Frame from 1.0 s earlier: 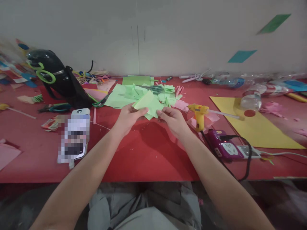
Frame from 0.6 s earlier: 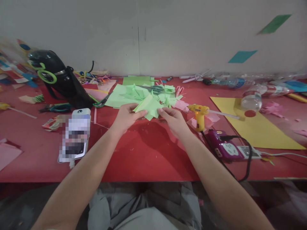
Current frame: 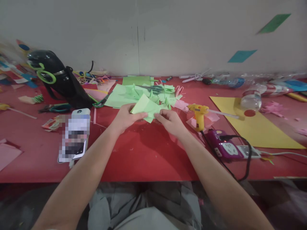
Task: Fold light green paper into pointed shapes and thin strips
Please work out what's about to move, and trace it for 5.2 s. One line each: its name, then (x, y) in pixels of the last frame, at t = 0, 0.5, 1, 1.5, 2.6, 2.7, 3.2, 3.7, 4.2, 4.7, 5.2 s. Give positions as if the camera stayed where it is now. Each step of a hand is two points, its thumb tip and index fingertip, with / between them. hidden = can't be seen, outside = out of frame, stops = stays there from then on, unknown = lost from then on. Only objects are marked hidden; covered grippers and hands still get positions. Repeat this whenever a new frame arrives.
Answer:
folded light green origami paper: (147, 108) (143, 119) (142, 131) (142, 130) (145, 128) (145, 127) (146, 126) (148, 124) (153, 127) (146, 123) (147, 125)
left hand: (150, 114)/(146, 110) (144, 106)/(146, 106) (149, 127)/(149, 117) (149, 128)/(148, 117) (150, 112)/(148, 114) (151, 112)/(148, 115) (149, 110)/(145, 113) (148, 110)/(144, 111) (150, 112)/(150, 112) (144, 108)/(143, 109) (150, 114)/(143, 110)
right hand: (153, 113)/(161, 121) (150, 120)/(159, 126) (150, 117)/(159, 126) (151, 117)/(159, 125) (152, 115)/(162, 123) (153, 115)/(162, 123) (150, 117)/(162, 123) (153, 115)/(161, 122) (148, 117)/(152, 121) (150, 116)/(162, 122) (150, 116)/(162, 122)

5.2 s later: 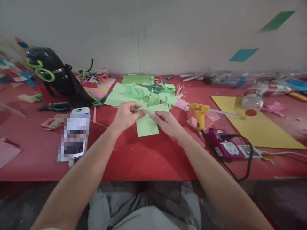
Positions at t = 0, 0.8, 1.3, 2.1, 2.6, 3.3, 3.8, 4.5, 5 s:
folded light green origami paper: (147, 124) (155, 129) (150, 116) (149, 111) (150, 112) (154, 109) (154, 111) (150, 110) (151, 110)
left hand: (150, 113)/(143, 109) (155, 120)/(139, 122) (146, 113)/(144, 111) (146, 111)/(143, 109) (147, 112)/(144, 107) (150, 111)/(143, 117) (149, 116)/(144, 109) (145, 113)/(139, 105) (148, 112)/(146, 106)
right hand: (151, 115)/(162, 121) (153, 112)/(155, 118) (156, 114)/(157, 111) (154, 113)/(160, 106) (156, 112)/(159, 106) (161, 109)/(162, 114) (156, 114)/(160, 115) (157, 111)/(158, 112) (154, 118)/(147, 114)

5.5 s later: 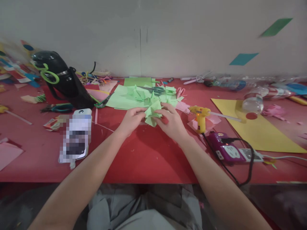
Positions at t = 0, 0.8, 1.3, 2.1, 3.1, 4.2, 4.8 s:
folded light green origami paper: (153, 114) (152, 117) (155, 119) (152, 118) (148, 113) (153, 116) (149, 120)
left hand: (148, 115)/(150, 111) (148, 117)/(148, 115) (148, 115)/(153, 113) (145, 113)/(149, 113) (141, 110)/(144, 107) (147, 112)/(149, 110) (145, 117)/(146, 114)
right hand: (156, 118)/(153, 115) (158, 124)/(154, 122) (156, 128)/(152, 125) (150, 127)/(149, 125) (157, 121)/(155, 114) (159, 115)/(161, 105) (153, 128)/(152, 126)

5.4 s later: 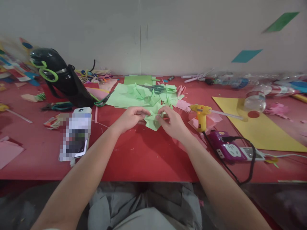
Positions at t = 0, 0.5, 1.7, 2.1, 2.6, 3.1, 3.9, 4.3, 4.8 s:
folded light green origami paper: (153, 118) (155, 119) (156, 119) (155, 116) (152, 113) (150, 112) (149, 111) (153, 108) (157, 114)
left hand: (147, 116)/(151, 115) (148, 119)/(151, 116) (151, 122)/(149, 115) (151, 118)/(150, 111) (152, 117)/(149, 114) (150, 116)/(147, 113) (149, 115)/(145, 113) (154, 116)/(150, 113) (157, 118)/(157, 112)
right hand: (158, 116)/(158, 117) (153, 119)/(155, 119) (155, 117)/(158, 107) (154, 115)/(158, 106) (155, 116)/(159, 107) (156, 116)/(158, 108) (157, 113)/(158, 118) (158, 110)/(157, 111) (163, 115)/(158, 112)

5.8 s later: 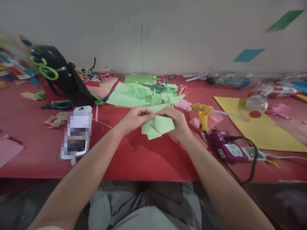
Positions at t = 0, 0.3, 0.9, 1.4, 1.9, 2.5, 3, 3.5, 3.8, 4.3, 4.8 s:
folded light green origami paper: (157, 126) (157, 127) (158, 127) (155, 124) (159, 121) (158, 119) (155, 111) (154, 113) (154, 116) (151, 103) (155, 103)
left hand: (157, 115)/(154, 118) (155, 117)/(152, 120) (156, 118)/(152, 119) (154, 114)/(152, 116) (155, 112)/(153, 114) (155, 112)/(154, 112) (150, 110)/(155, 109) (154, 116)/(156, 114) (155, 119)/(154, 115) (151, 108)/(145, 105) (155, 114)/(149, 104)
right hand: (157, 120)/(155, 119) (157, 122)/(155, 121) (157, 121)/(156, 120) (159, 121)/(158, 118) (155, 119)/(156, 120) (156, 119)/(153, 117) (163, 120)/(152, 116) (161, 120)/(153, 119) (162, 121)/(151, 121) (160, 113)/(160, 112) (156, 114)/(154, 114)

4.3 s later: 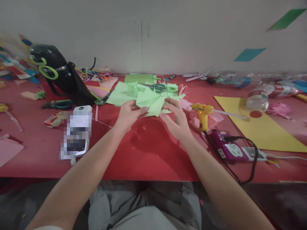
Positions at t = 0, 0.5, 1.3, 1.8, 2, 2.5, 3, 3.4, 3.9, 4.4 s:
folded light green origami paper: (151, 102) (155, 103) (154, 105) (156, 110) (156, 111) stops
left hand: (151, 108)/(145, 105) (155, 113)/(149, 103) (154, 116)/(147, 106) (155, 110)/(157, 109) (156, 109)/(157, 113) (151, 110)/(153, 111) (148, 113)/(153, 109) (147, 115)/(153, 114) (148, 115)/(155, 115) (151, 111)/(151, 109)
right hand: (160, 113)/(160, 112) (156, 114)/(154, 114) (156, 115)/(156, 118) (159, 117)/(159, 118) (159, 119)/(157, 120) (161, 110)/(166, 106) (163, 109)/(164, 111) (164, 111)/(163, 113) (161, 110)/(161, 111) (165, 109)/(165, 111)

